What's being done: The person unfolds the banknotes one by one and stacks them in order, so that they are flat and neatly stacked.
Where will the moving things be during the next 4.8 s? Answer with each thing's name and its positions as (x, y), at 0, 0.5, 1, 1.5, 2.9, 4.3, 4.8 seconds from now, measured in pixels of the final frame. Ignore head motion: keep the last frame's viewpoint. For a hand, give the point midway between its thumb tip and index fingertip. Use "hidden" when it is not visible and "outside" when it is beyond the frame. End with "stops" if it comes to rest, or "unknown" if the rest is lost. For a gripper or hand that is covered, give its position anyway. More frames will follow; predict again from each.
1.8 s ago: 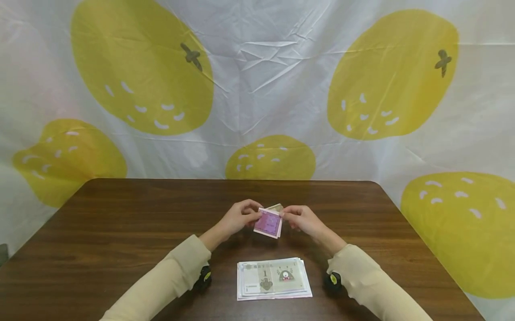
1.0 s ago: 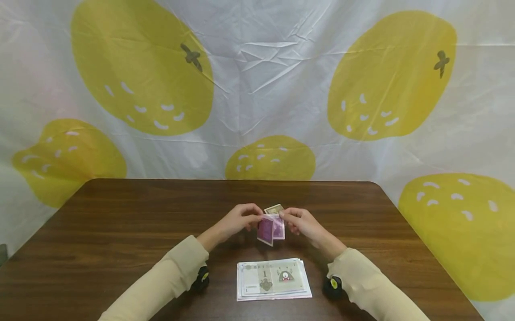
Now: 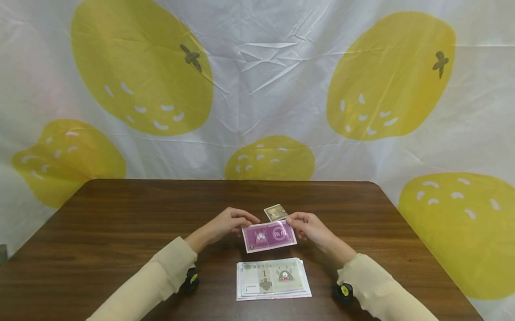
purple banknote: (270, 236) (269, 245) (271, 263) (273, 275) stops
left hand: (258, 219) (258, 227) (260, 244) (261, 255) (261, 247) (266, 208) (268, 209)
right hand: (288, 218) (289, 228) (292, 243) (293, 252) (293, 236) (289, 209) (287, 210)

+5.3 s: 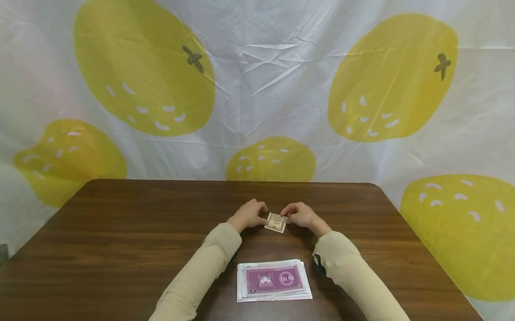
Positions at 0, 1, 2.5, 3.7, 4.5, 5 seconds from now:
small brown banknote: (276, 222) (276, 223) (279, 213) (271, 211) (273, 252) (273, 273)
left hand: (270, 214) (271, 212) (272, 209) (264, 207) (261, 240) (259, 259)
right hand: (287, 215) (285, 213) (288, 210) (288, 209) (287, 237) (288, 256)

